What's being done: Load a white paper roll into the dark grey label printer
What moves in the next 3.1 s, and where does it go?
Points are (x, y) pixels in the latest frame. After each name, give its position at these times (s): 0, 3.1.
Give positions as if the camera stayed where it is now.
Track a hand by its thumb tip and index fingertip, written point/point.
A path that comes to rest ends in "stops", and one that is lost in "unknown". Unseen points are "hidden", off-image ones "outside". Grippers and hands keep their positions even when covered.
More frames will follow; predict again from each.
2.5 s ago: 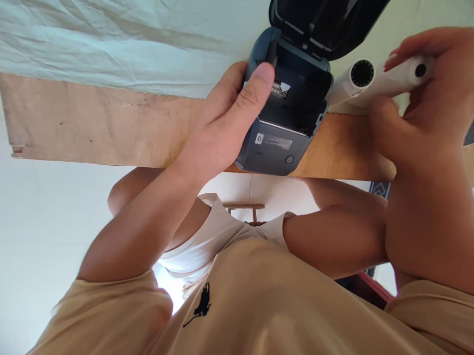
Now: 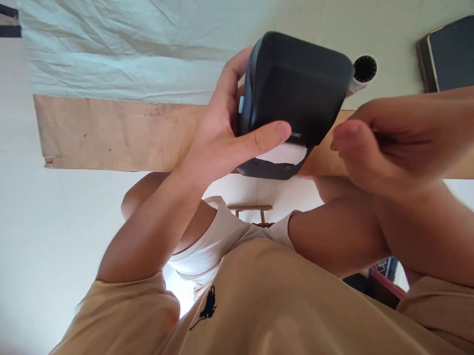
white paper roll with small core: (283, 153) (410, 46)
left hand: (280, 115)/(272, 46) (266, 40)/(292, 76)

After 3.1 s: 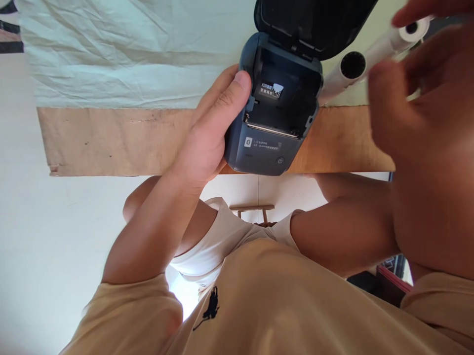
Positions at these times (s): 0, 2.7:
white paper roll with wide black core: (344, 74) (283, 143)
left hand: (248, 44)/(276, 77) (248, 26)/(264, 28)
right hand: (379, 71)/(388, 24) (304, 127)/(308, 47)

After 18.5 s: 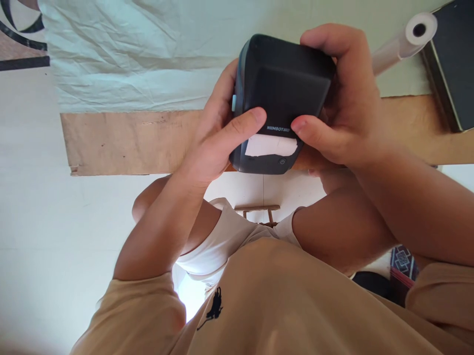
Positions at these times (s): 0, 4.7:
white paper roll with small core: (406, 41) (307, 67)
left hand: (261, 106)/(277, 65) (249, 65)/(278, 83)
right hand: (293, 125)/(299, 46) (301, 93)/(305, 66)

